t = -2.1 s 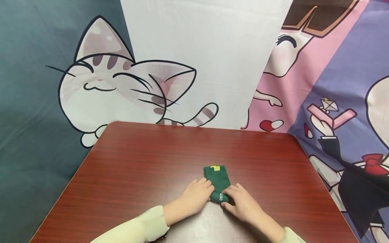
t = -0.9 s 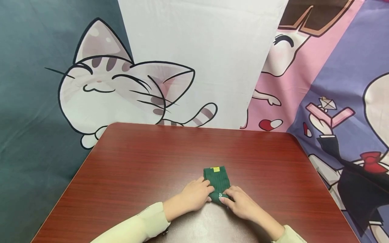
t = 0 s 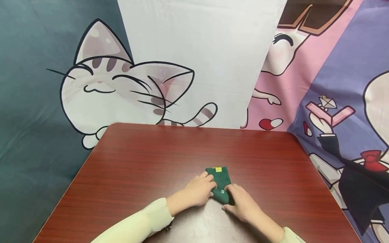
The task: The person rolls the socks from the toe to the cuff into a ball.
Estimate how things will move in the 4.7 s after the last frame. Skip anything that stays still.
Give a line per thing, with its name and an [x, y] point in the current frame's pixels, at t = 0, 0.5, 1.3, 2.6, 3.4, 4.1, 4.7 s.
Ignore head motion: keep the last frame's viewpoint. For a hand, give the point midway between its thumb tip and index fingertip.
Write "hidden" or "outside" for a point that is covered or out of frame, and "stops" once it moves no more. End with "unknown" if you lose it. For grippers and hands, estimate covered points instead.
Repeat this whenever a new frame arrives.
right hand: [223, 201] [224, 198] [224, 192] stops

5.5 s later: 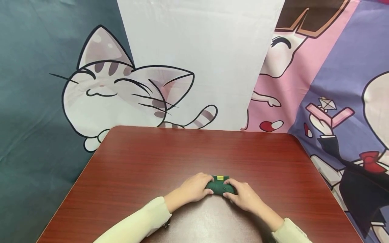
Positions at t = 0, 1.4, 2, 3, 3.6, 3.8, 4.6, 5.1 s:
pair of dark green socks: [220, 186] [221, 187] [221, 185] [222, 183] [222, 183] [222, 186] [217, 182] [208, 174]
left hand: [213, 189] [212, 187] [213, 182] [215, 186] [215, 188] [214, 190] [213, 185] [206, 175]
right hand: [223, 191] [224, 190] [224, 186] [224, 182] [224, 184] [223, 185] [219, 185] [208, 177]

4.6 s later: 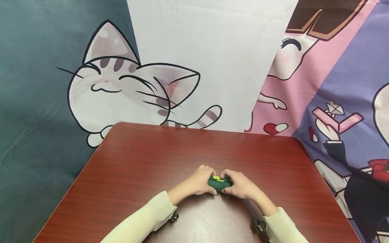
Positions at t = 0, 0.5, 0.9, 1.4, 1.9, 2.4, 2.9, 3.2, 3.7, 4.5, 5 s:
pair of dark green socks: [219, 183] [212, 175] [211, 173] [211, 162] [206, 161] [205, 161] [210, 170] [209, 171] [206, 171] [206, 169] [208, 174]
left hand: [216, 187] [209, 176] [208, 174] [203, 158] [206, 159] [203, 157] [209, 166] [211, 167] [208, 169] [204, 170] [202, 178]
right hand: [222, 186] [212, 178] [211, 174] [215, 163] [209, 165] [206, 170] [214, 170] [214, 170] [209, 173] [218, 167] [214, 168]

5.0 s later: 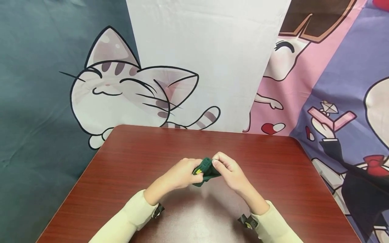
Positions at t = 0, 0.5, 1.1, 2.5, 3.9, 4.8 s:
pair of dark green socks: [206, 171] [213, 176] [203, 166] [201, 166] [199, 161] [204, 151]
left hand: [201, 175] [201, 186] [202, 158] [200, 159] [197, 154] [201, 145]
right hand: [213, 165] [212, 164] [205, 159] [210, 166] [209, 177] [199, 178]

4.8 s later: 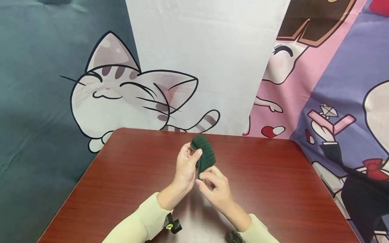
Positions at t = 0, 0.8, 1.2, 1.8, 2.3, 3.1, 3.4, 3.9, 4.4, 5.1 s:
pair of dark green socks: [204, 155] [207, 154] [203, 155] [204, 164] stops
left hand: [200, 148] [199, 150] [199, 150] [202, 157] stops
right hand: [198, 182] [210, 173] [214, 159] [208, 160] stops

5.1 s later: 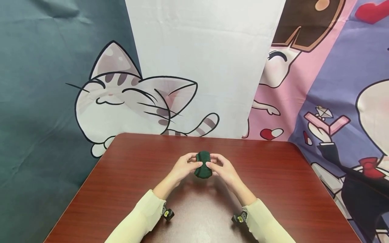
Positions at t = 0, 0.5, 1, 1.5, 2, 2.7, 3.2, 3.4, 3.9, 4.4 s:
left hand: [201, 160] [201, 161] [200, 163] [201, 164] [202, 165] [202, 165] [203, 166] stops

